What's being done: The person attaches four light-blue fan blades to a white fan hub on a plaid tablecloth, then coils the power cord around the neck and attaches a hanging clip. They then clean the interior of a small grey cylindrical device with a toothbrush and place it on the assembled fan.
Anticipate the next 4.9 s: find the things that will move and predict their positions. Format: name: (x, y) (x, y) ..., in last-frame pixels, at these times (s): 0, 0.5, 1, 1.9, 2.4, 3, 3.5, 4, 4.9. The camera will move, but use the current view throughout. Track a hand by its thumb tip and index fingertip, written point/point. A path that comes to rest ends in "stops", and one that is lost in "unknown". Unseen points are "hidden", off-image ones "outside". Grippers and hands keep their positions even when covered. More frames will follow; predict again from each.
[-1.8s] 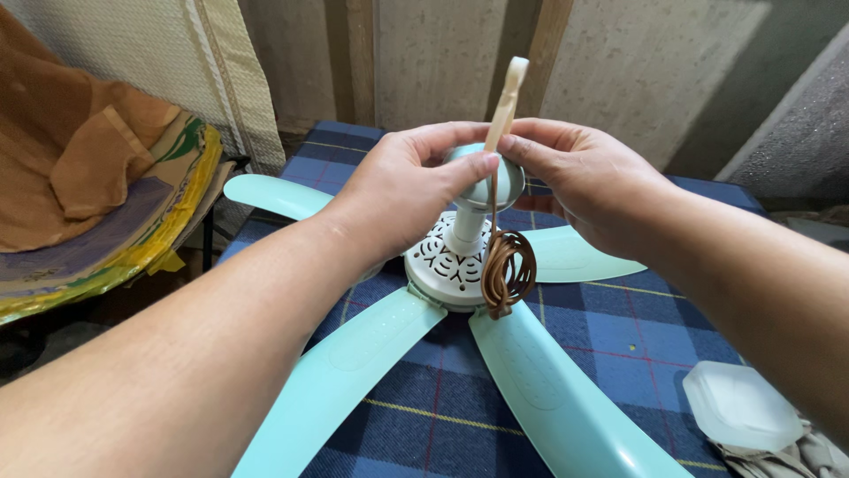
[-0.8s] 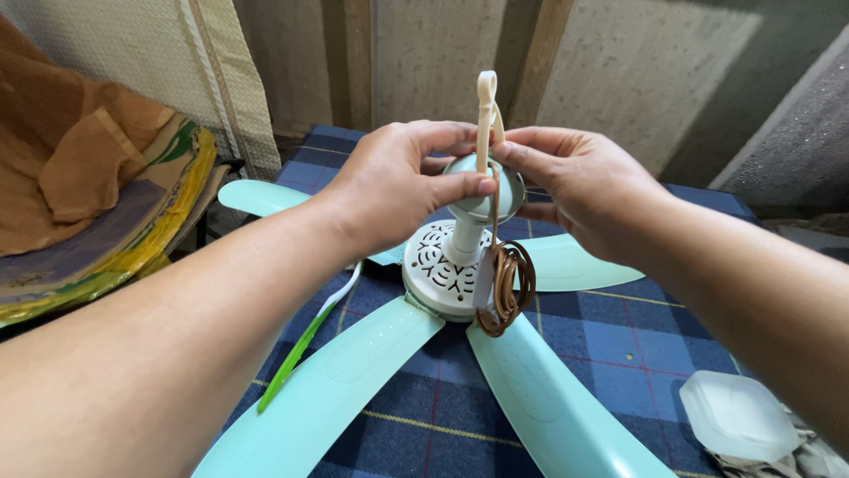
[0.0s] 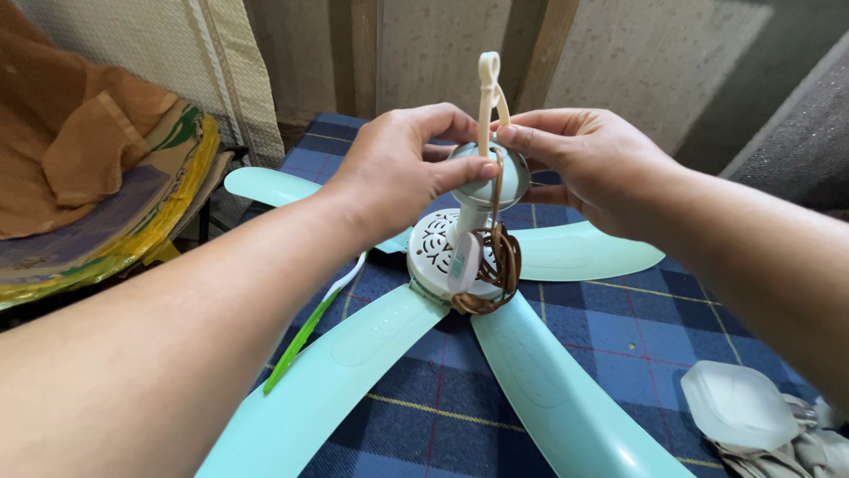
cream plastic hanging clip: (490, 101) (459, 114) (463, 116) (459, 116) (452, 110) (444, 123) (442, 130) (449, 131) (449, 131)
coiled brown power cord with switch: (488, 268) (488, 268) (488, 268) (488, 268) (488, 268) (488, 268) (488, 268) (488, 268) (464, 262)
left hand: (496, 171)/(484, 145) (484, 174)/(494, 144) (495, 179)/(481, 160) (508, 188)/(488, 145) (504, 180)/(482, 136) (505, 187)/(485, 146) (506, 192)/(470, 149) (452, 199)/(435, 186) (471, 258)/(473, 249)
right hand: (506, 129)/(488, 137) (502, 126)/(485, 140) (501, 126)/(480, 142) (514, 137)/(499, 147) (514, 142)/(495, 136) (488, 145)/(490, 151) (495, 138)/(494, 145) (548, 197)/(523, 196) (534, 260)/(524, 249)

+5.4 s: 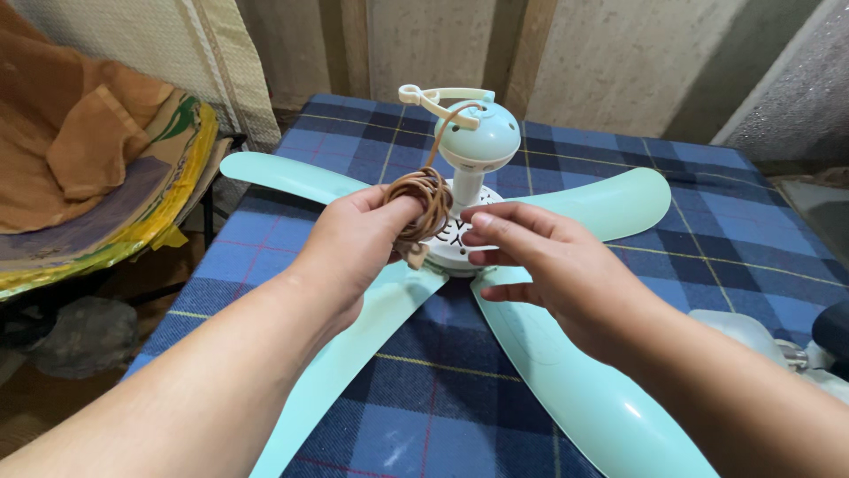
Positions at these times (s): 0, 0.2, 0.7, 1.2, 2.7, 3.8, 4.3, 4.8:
coiled brown power cord with switch: (419, 208) (419, 210) (425, 211) (466, 214) (453, 220) (457, 229) (462, 226) (441, 225)
left hand: (418, 198)/(435, 197) (418, 204)/(435, 204) (408, 204)/(428, 213) (441, 205)/(447, 195) (465, 205)/(447, 194) (467, 209)/(439, 197) (451, 210)/(432, 189) (454, 193)/(446, 192)
right hand: (487, 220)/(465, 219) (479, 233)/(461, 231) (475, 245)/(465, 240) (503, 244)/(499, 234) (473, 230)/(477, 231) (483, 220)/(487, 236) (465, 229)/(469, 234) (479, 219)/(455, 238)

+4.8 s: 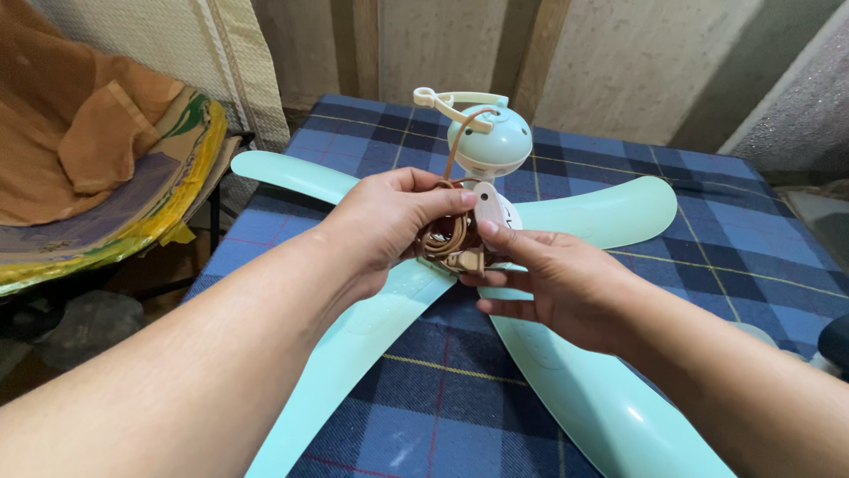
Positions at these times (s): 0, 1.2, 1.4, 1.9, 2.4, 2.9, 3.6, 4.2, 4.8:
small grey handheld fan: (836, 353) (836, 353) (836, 353) (836, 353) (836, 353) (836, 353) (836, 353) (836, 353) outside
left hand: (467, 196)/(458, 194) (453, 221)/(443, 204) (452, 228)/(440, 210) (440, 250)/(415, 214) (414, 311)/(387, 263) (399, 326)/(393, 280) (404, 354)/(391, 292) (514, 357)/(497, 329) (696, 357)/(658, 338)
right hand: (492, 223)/(467, 242) (495, 236)/(483, 225) (502, 238)/(493, 221) (501, 239)/(495, 227) (521, 293)/(523, 268) (526, 368)/(516, 300) (565, 422)/(557, 344) (668, 365)/(683, 323) outside

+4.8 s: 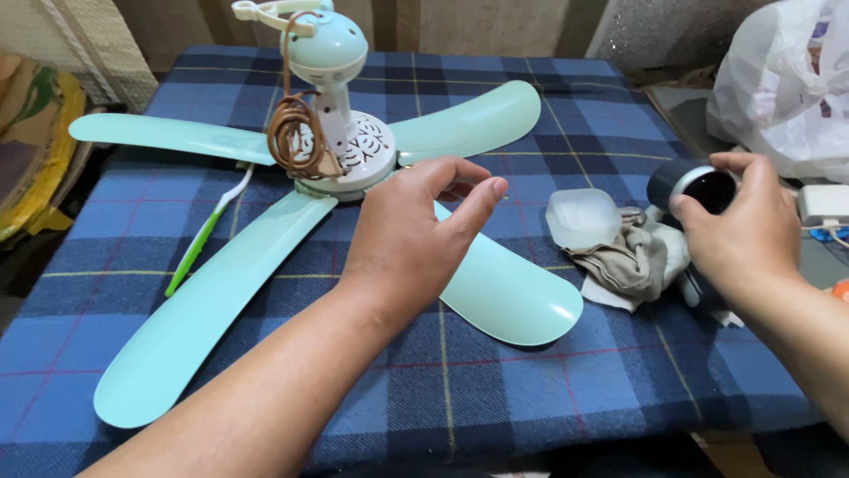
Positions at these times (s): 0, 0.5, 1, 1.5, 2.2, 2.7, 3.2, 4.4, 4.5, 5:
small grey handheld fan: (695, 219) (698, 140) (383, 209) (316, 295) (324, 294) stops
green and white toothbrush: (208, 227) (208, 227) (208, 227) (208, 227) (208, 227) (208, 227) (208, 227) (181, 250) (179, 247) (248, 268)
left hand: (501, 186)/(483, 185) (502, 219)/(488, 215) (405, 236)/(365, 230) (339, 300)/(317, 311) (335, 311)/(319, 299) (336, 310)/(316, 292) (344, 277)/(310, 251) (150, 267)/(146, 268) (155, 269)/(153, 267) (233, 282)/(247, 257)
right hand: (676, 202)/(726, 161) (683, 166)/(728, 114) (383, 188)/(432, 93) (327, 232)/(340, 217) (367, 214)/(366, 223) (432, 227)/(432, 219) (513, 197)/(511, 192) (337, 325)/(382, 277) (333, 337)/(386, 275) (363, 303)/(383, 283)

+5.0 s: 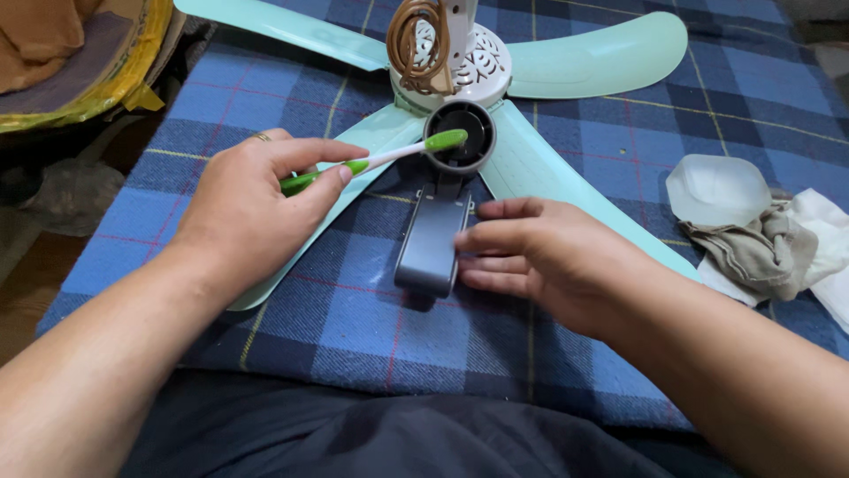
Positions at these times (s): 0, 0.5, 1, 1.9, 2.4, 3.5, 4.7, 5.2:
small grey handheld fan: (444, 202) (453, 193) (472, 207) (472, 216) (472, 214) (493, 218) (490, 225) (489, 229)
green and white toothbrush: (361, 165) (394, 168) (394, 162) (378, 160) (375, 158) (428, 214) (419, 183) (410, 184)
left hand: (343, 177)/(356, 154) (374, 179)/(379, 162) (377, 170)/(383, 152) (362, 173)/(365, 156) (363, 168)/(363, 153) (418, 221)/(424, 206) (407, 196)/(429, 156) (404, 191)/(430, 150)
right hand: (467, 227)/(480, 213) (463, 178)/(456, 212) (473, 202)/(466, 220) (473, 215)/(463, 217) (473, 210)/(463, 211) (495, 212)/(487, 204) (480, 181)/(474, 224) (474, 203)/(479, 229)

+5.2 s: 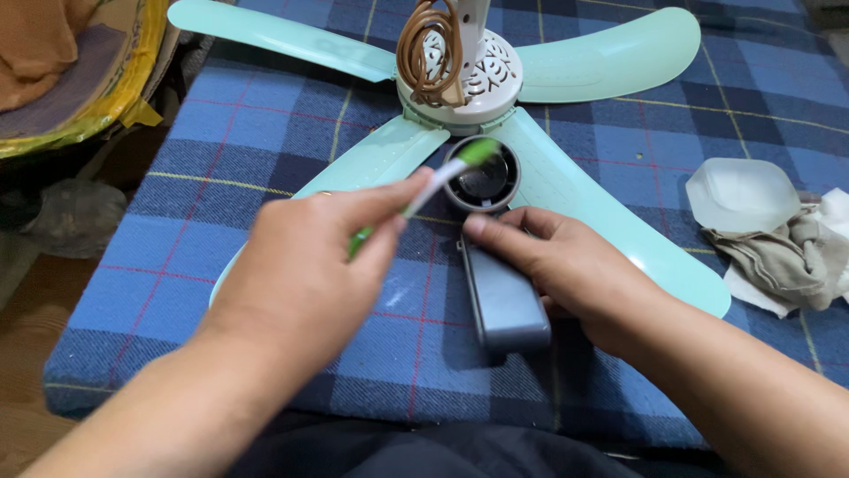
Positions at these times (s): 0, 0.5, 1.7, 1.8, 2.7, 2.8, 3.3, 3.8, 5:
small grey handheld fan: (491, 244) (491, 213) (487, 238) (485, 238) (491, 238) (480, 245) (484, 234) stops
green and white toothbrush: (409, 212) (359, 175) (327, 191) stops
left hand: (403, 215)/(428, 171) (354, 191)/(363, 140) (502, 168)/(453, 123) (523, 164)/(487, 126) (532, 153)/(500, 119) (514, 121)/(500, 117) (461, 116)/(500, 148) (477, 248)/(492, 223) (477, 236)/(491, 226)
right hand: (474, 219)/(481, 243) (493, 213)/(482, 193) (497, 222)/(489, 223) (500, 222)/(489, 224) (497, 215)/(492, 232) (491, 219)/(482, 229) (495, 225)/(486, 227) (492, 235)/(487, 219) (496, 225)/(493, 220)

